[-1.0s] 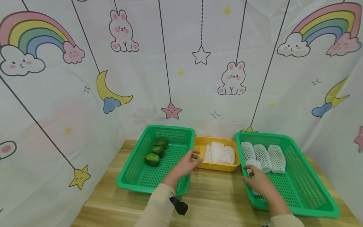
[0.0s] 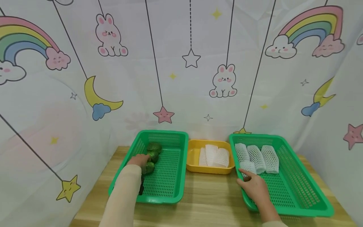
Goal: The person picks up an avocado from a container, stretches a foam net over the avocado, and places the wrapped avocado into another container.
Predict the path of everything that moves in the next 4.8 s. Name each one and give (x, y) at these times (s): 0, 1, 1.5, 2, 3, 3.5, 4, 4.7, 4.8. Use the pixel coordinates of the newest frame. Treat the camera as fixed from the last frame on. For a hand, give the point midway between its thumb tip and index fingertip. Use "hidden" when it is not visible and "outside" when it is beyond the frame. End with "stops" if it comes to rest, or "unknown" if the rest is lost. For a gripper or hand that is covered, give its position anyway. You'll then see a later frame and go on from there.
green avocado: (148, 168) (179, 146) (198, 155) (210, 167) (213, 191) (210, 191) stops
white foam net: (222, 158) (222, 158) (222, 158) (222, 158) (222, 158) (222, 158) (218, 153) (198, 163) (196, 162)
left hand: (146, 165) (178, 144) (196, 152) (206, 164) (210, 178) (184, 170) (185, 171) (197, 166) (195, 165)
right hand: (235, 174) (235, 174) (235, 174) (235, 173) (235, 173) (220, 160) (218, 150) (209, 165) (205, 174)

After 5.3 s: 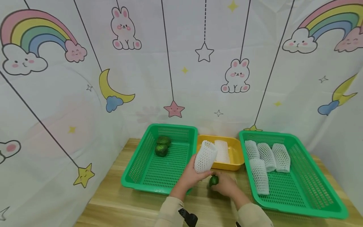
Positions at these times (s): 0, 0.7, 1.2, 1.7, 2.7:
green avocado: (215, 182) (220, 137) (218, 144) (209, 152) hidden
right hand: (209, 179) (224, 137) (216, 138) (208, 147) (208, 151)

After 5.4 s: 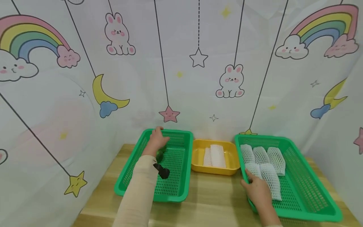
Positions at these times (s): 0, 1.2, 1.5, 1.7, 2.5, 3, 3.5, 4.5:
green avocado: (159, 155) (162, 155) (171, 148) (181, 148) (205, 154) (218, 166) (217, 186) (216, 188)
right hand: (239, 173) (239, 175) (239, 174) (239, 174) (240, 174) (240, 173) (239, 173) (232, 158)

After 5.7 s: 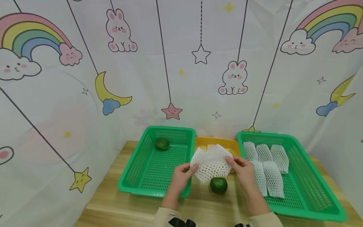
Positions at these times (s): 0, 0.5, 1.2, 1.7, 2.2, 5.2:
green avocado: (218, 185) (218, 185) (217, 135) (213, 145) (205, 151) hidden
white foam net: (212, 163) (200, 156) (201, 158) (203, 160) (201, 160) (294, 178)

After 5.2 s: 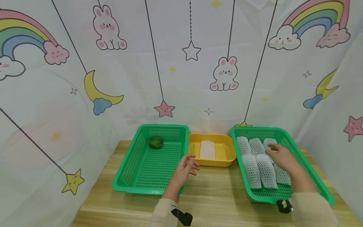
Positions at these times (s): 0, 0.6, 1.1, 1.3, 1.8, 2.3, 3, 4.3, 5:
green avocado: (155, 143) (155, 143) (155, 143) (156, 143) (158, 145) (181, 139) (209, 159) (212, 186) (212, 186)
white foam net: (208, 150) (208, 150) (208, 150) (208, 150) (208, 150) (208, 150) (208, 150) (205, 151) (202, 140)
left hand: (191, 156) (163, 127) (157, 144) (154, 144) (159, 144) (183, 136) (210, 156) (187, 167) (188, 165)
right hand: (256, 150) (234, 169) (235, 170) (234, 169) (234, 169) (235, 169) (234, 169) (207, 146) (207, 148)

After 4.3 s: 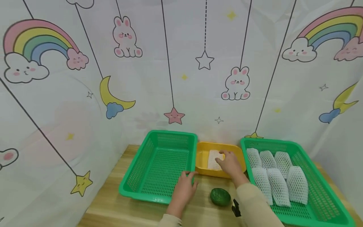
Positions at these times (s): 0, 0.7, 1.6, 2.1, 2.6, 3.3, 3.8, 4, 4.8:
green avocado: (220, 197) (220, 197) (220, 197) (220, 197) (220, 191) (217, 151) (218, 153) (221, 153) (208, 160)
white foam net: (216, 160) (213, 149) (222, 183) (218, 176) (203, 171) (203, 172) (203, 171) (203, 169) (201, 174)
left hand: (195, 176) (196, 173) (204, 185) (204, 175) (195, 168) (201, 173) stops
right hand: (216, 155) (216, 157) (230, 180) (225, 175) (219, 186) (218, 151) (221, 152) (223, 152) (208, 157)

